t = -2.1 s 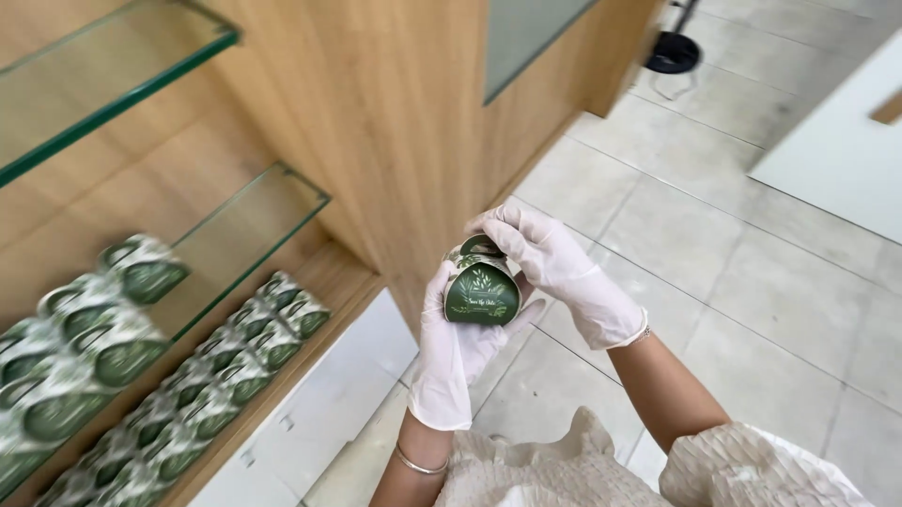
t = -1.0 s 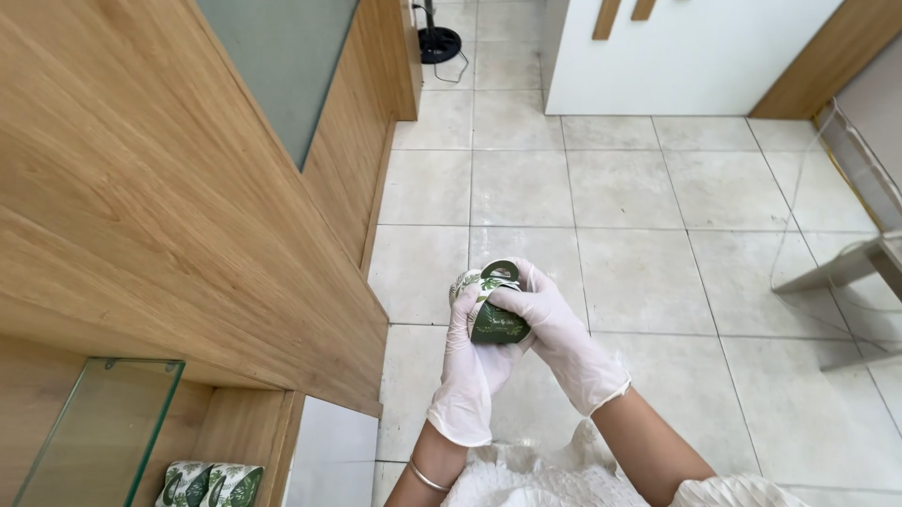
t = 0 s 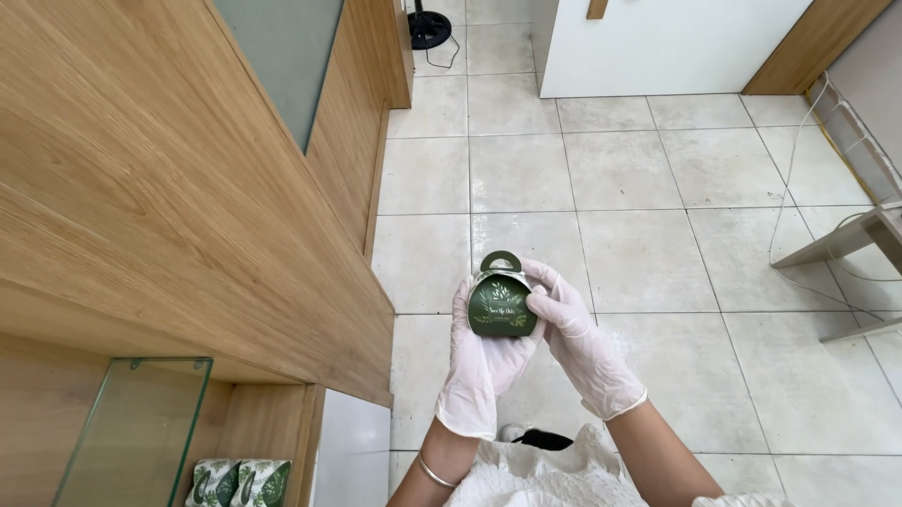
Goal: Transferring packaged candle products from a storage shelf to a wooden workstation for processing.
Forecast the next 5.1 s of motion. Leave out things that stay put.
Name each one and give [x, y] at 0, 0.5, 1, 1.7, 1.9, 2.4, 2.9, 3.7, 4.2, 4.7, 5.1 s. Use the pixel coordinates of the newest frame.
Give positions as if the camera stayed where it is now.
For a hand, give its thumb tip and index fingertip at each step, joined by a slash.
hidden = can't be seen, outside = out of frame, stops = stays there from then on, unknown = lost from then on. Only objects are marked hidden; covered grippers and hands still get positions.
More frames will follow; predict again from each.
green leaf-patterned candle box: [500, 299] [539, 221] [549, 122] [496, 13] outside outside outside outside outside outside outside
left hand: [462, 283]/[496, 272] [474, 244]/[498, 257] [527, 130]/[523, 130] [475, 13]/[484, 20] outside/[471, 7] outside outside outside outside outside outside
right hand: [527, 296]/[514, 264] [570, 198]/[547, 189] [580, 94]/[557, 96] outside outside outside outside outside outside outside outside

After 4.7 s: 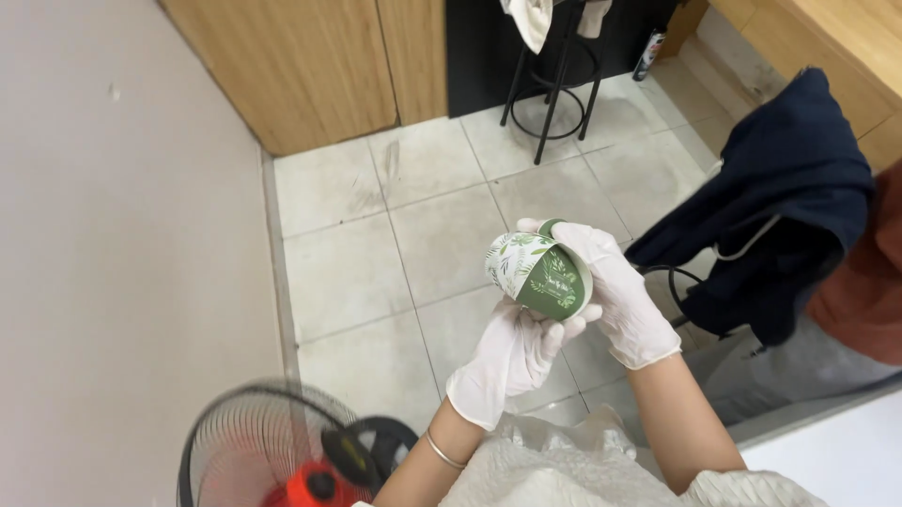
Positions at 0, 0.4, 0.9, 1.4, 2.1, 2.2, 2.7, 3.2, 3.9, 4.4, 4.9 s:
green leaf-patterned candle box: [538, 272] [587, 217] [583, 178] [628, 161] [727, 175] [742, 173] [824, 184] outside outside outside [881, 167]
left hand: [520, 272]/[579, 280] [563, 179]/[541, 158] [593, 106]/[582, 90] [636, 76]/[636, 62] [747, 76]/[765, 64] [768, 75]/[786, 62] [852, 97]/[854, 97] [895, 109]/[894, 120] outside [895, 82]/[890, 89] outside/[901, 94]
right hand: [558, 228]/[528, 230] [608, 134]/[590, 140] [616, 79]/[601, 84] [664, 54]/[649, 59] [785, 83]/[783, 82] [807, 84]/[806, 82] outside/[901, 93] outside outside outside outside

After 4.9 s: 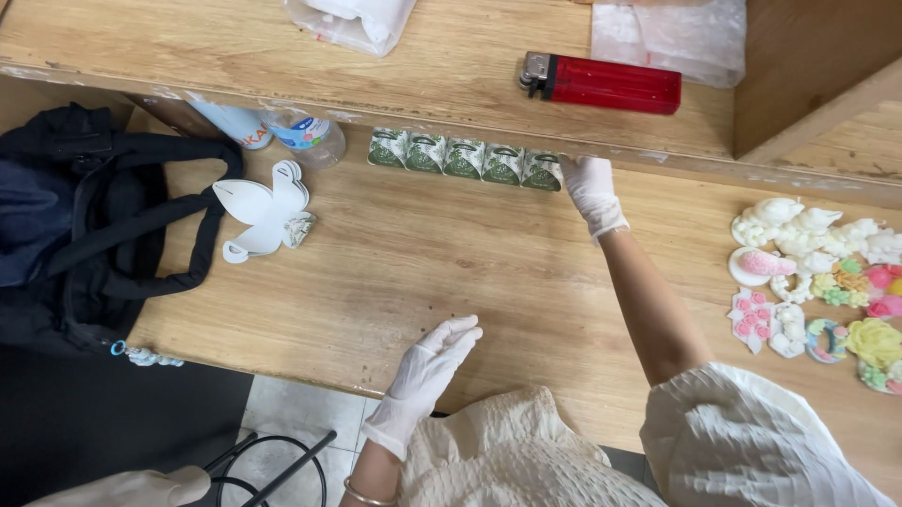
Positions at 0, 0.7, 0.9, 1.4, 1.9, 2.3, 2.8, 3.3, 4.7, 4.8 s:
left hand: [475, 337]/[475, 323] [419, 389]/[397, 352] [333, 472]/[284, 452] outside outside outside outside outside outside outside
right hand: [558, 159]/[567, 161] [433, 343]/[435, 301] [366, 379]/[357, 338] outside/[188, 478] outside outside outside outside outside outside

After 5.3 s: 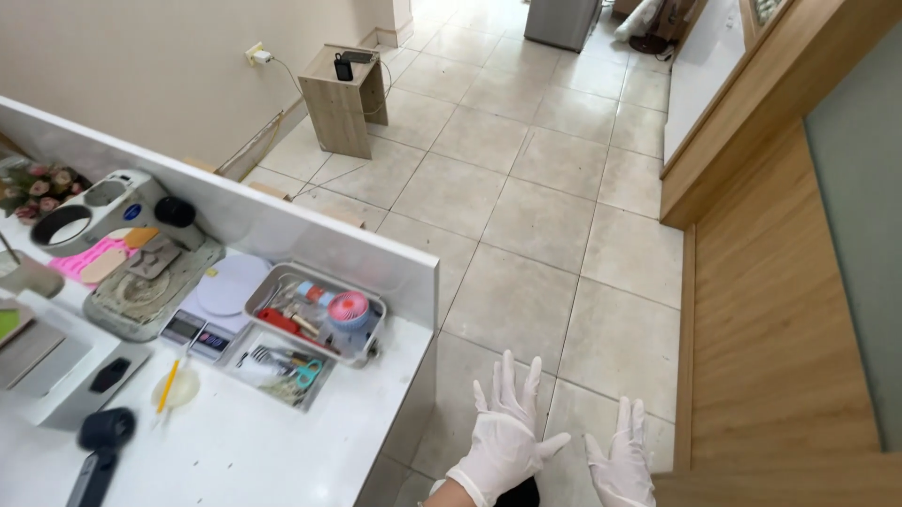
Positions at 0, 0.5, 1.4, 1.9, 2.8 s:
left hand: [568, 439]/[528, 359] [595, 291]/[542, 239] [634, 73]/[589, 31] [649, 23]/outside outside
right hand: [585, 439]/[628, 396] [594, 311]/[623, 275] [583, 154]/[580, 158] [595, 106]/[593, 114] outside

